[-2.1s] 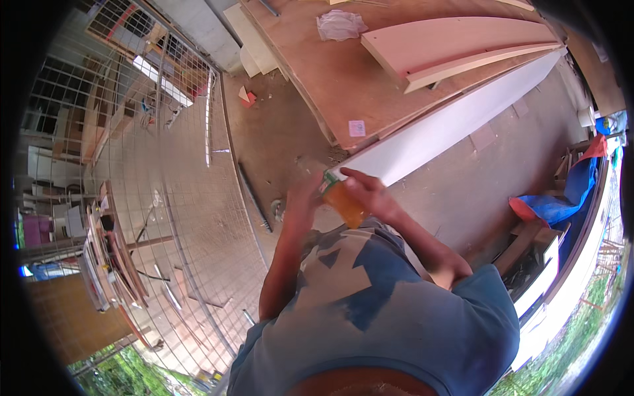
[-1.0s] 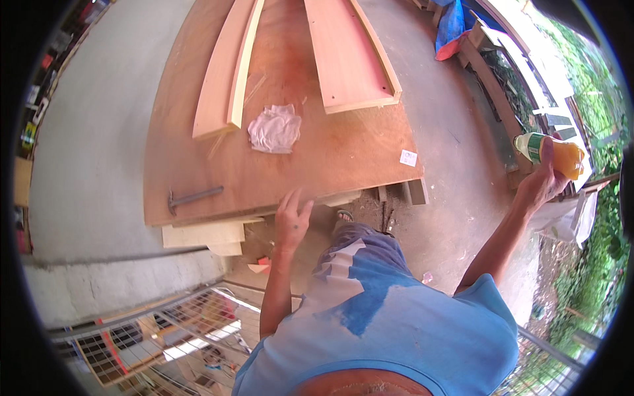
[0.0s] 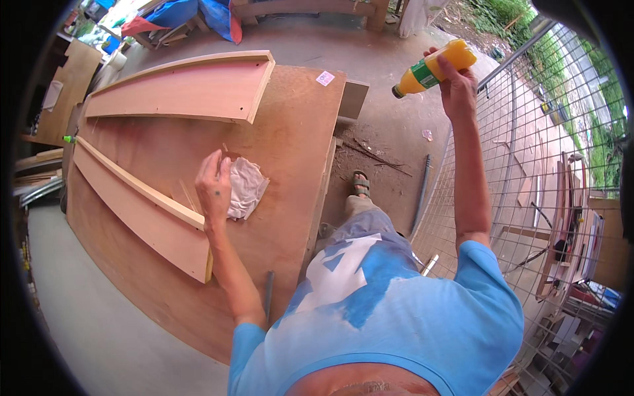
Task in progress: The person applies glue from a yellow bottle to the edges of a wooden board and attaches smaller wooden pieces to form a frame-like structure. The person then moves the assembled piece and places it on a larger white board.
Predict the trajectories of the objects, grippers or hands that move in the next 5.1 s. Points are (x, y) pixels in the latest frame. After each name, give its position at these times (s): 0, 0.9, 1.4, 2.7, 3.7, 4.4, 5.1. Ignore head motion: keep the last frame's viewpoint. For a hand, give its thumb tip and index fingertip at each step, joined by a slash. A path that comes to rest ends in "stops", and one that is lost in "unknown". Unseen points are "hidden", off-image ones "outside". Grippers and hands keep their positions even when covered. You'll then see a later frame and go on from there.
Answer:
plastic bottle of yellow glue with green label: (434, 69) (324, 77) (310, 67) (315, 60) (313, 60) (312, 64) (318, 67)
left hand: (225, 159)/(218, 150) (227, 70)/(204, 63) (225, 71)/(206, 69) (227, 71)/(209, 67) unknown
right hand: (443, 56)/(441, 49) (339, 72)/(340, 68) (323, 63)/(325, 57) (331, 58)/(328, 53) (326, 57)/(329, 53) (327, 61)/(330, 57) (328, 65)/(331, 61)

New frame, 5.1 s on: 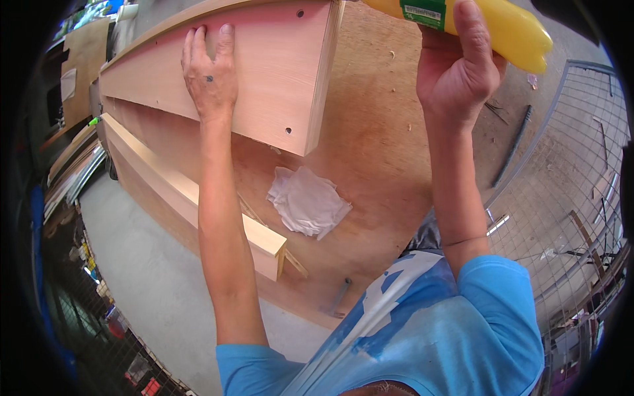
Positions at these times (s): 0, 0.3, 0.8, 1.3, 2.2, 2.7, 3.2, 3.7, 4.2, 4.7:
plastic bottle of yellow glue with green label: (456, 18) (443, 22) (454, 25) (455, 23) (432, 31) (427, 63) (433, 44) (463, 42) (424, 89) hidden
right hand: (484, 28)/(483, 13) (471, 22)/(471, 9) (472, 36)/(472, 21) (478, 34)/(478, 18) (446, 23)/(446, 12) (445, 49)/(443, 32) (438, 39)/(436, 23) (438, 28)/(433, 13) (437, 78)/(431, 54) unknown

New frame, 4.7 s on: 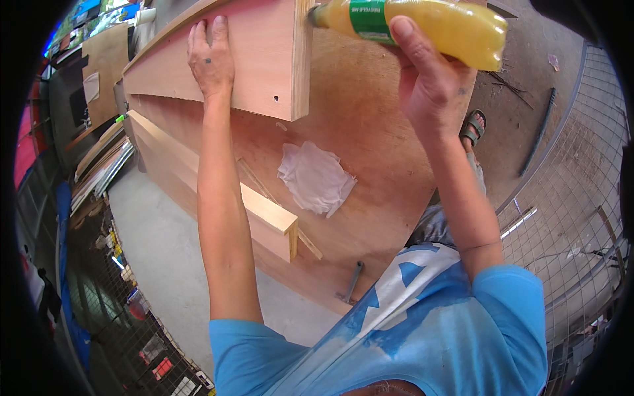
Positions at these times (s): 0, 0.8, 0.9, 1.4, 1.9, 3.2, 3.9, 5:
plastic bottle of yellow glue with green label: hidden hidden hidden hidden hidden hidden (403, 11) (412, 0)

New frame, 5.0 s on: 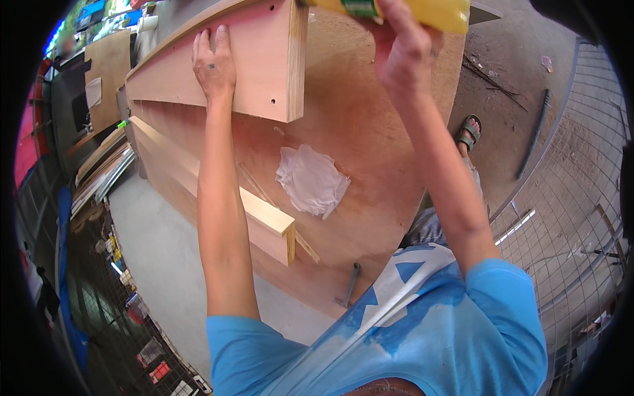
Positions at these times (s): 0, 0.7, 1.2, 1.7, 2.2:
plastic bottle of yellow glue with green label: (391, 8) (379, 70) (394, 48) (375, 79) (380, 74)
right hand: (384, 0)/outside (387, 78)/(402, 48) (385, 59)/(393, 34) (380, 73)/(386, 51) (386, 64)/(397, 43)

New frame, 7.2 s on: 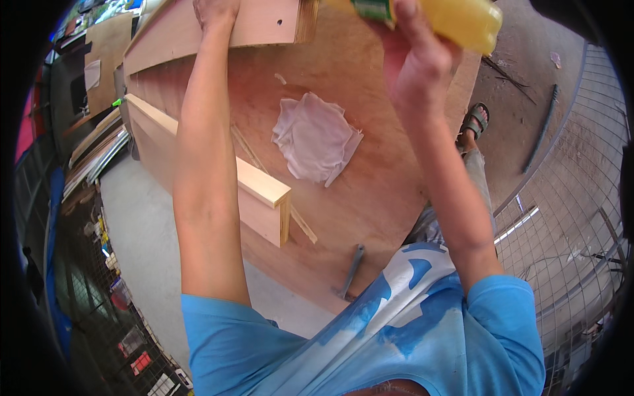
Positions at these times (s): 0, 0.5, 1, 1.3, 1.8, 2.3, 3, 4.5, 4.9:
plastic bottle of yellow glue with green label: (416, 14) (412, 50) (406, 7) (396, 34) outside outside (398, 4) hidden hidden
right hand: (390, 15)/outside (418, 51)/(428, 26) (413, 10)/outside (402, 24)/(408, 7) outside outside outside unknown

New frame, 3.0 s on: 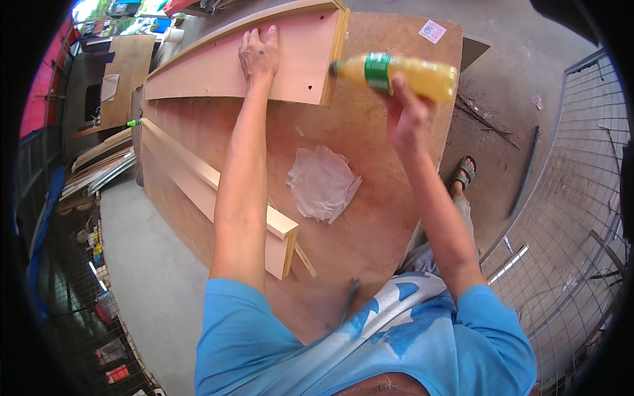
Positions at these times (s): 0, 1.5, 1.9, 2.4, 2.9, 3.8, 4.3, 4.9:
plastic bottle of yellow glue with green label: (395, 76) (605, 101) hidden hidden outside outside (168, 20) (159, 125)
left hand: (275, 28)/(255, 30) (268, 49)/(266, 59) (423, 51)/(412, 49) outside outside outside/(311, 1) (266, 36)/(258, 44) (279, 50)/(275, 63)
right hand: (398, 72)/(408, 57) (607, 106)/(597, 94) unknown

